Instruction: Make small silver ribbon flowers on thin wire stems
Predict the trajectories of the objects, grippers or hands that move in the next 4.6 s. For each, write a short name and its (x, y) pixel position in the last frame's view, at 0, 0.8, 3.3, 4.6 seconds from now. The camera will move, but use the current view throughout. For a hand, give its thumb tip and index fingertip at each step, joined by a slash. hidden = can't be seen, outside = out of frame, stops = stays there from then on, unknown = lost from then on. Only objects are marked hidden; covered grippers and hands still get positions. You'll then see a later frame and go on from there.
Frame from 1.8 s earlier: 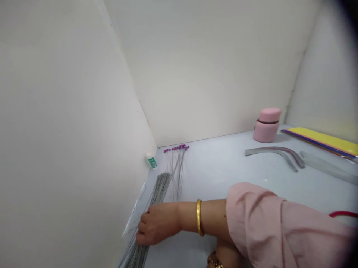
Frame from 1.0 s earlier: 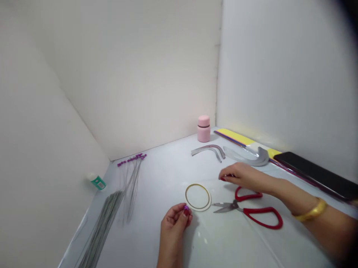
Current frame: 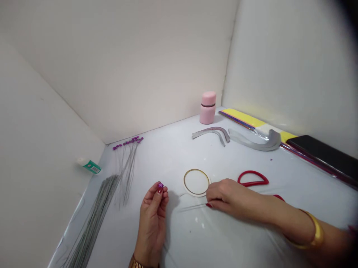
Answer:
small purple ribbon flower: (161, 185) (164, 187) (187, 203) (196, 204)
thin wire stem: (215, 203) (224, 214) (249, 194) (255, 197)
thin wire stem: hidden (224, 216) (240, 208) (240, 208)
left hand: (160, 193)/(158, 186) (163, 193)/(163, 186) (189, 203)/(187, 200) (200, 206)/(196, 201)
right hand: (210, 202)/(217, 211) (213, 216)/(214, 223) (212, 197)/(211, 204) (214, 210)/(205, 214)

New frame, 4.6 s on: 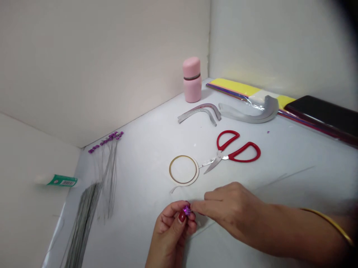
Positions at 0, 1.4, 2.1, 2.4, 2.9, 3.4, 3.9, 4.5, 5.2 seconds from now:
thin wire stem: (257, 188) (253, 181) (254, 180) (254, 180) (253, 180) (252, 180) (252, 180) (251, 181) (256, 178)
left hand: (191, 214)/(186, 205) (196, 216)/(191, 210) (197, 215)/(192, 209) (197, 216)/(192, 210) (197, 216)/(192, 210) (198, 216)/(193, 210) (198, 217)/(193, 210) (198, 217)/(194, 210) (195, 214)/(190, 203)
right hand: (209, 212)/(199, 218) (215, 213)/(204, 217) (214, 211)/(206, 217) (213, 211)/(206, 217) (215, 212)/(209, 219) (214, 213)/(209, 219) (215, 213)/(210, 219) (214, 212)/(211, 219) (216, 211)/(208, 215)

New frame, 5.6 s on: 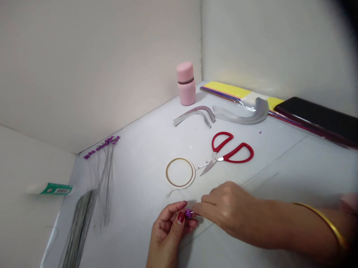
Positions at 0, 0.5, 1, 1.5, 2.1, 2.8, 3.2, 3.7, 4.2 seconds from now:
left hand: (185, 212)/(186, 204) (187, 214)/(187, 207) (190, 215)/(187, 210) (192, 216)/(188, 213) (192, 217)/(188, 211) (194, 218)/(190, 215) (194, 219)/(191, 216) (194, 218)/(191, 216) (193, 217)/(190, 213)
right hand: (211, 211)/(202, 216) (213, 210)/(203, 215) (213, 212)/(205, 219) (215, 213)/(207, 220) (212, 216)/(207, 221) (213, 218)/(208, 222) (215, 221)/(209, 224) (213, 218)/(209, 222) (212, 215)/(208, 221)

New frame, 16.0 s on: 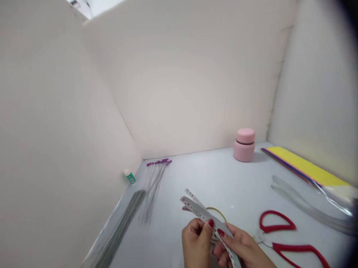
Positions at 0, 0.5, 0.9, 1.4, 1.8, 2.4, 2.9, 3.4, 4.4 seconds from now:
small bunch of silver ribbon strips: (215, 225) (221, 225) (224, 217) (254, 187) (271, 168) (255, 171) stops
single silver ribbon strip: hidden hidden (207, 224) (214, 231) (184, 219) (212, 224) (227, 230) (226, 231) (232, 242)
left hand: (211, 219)/(211, 233) (211, 219)/(212, 235) (210, 217)/(216, 223) (192, 209)/(195, 225) (183, 207)/(181, 218) (210, 220)/(215, 238) (226, 241)/(227, 233) (217, 236)/(222, 232) (233, 243)/(234, 242)

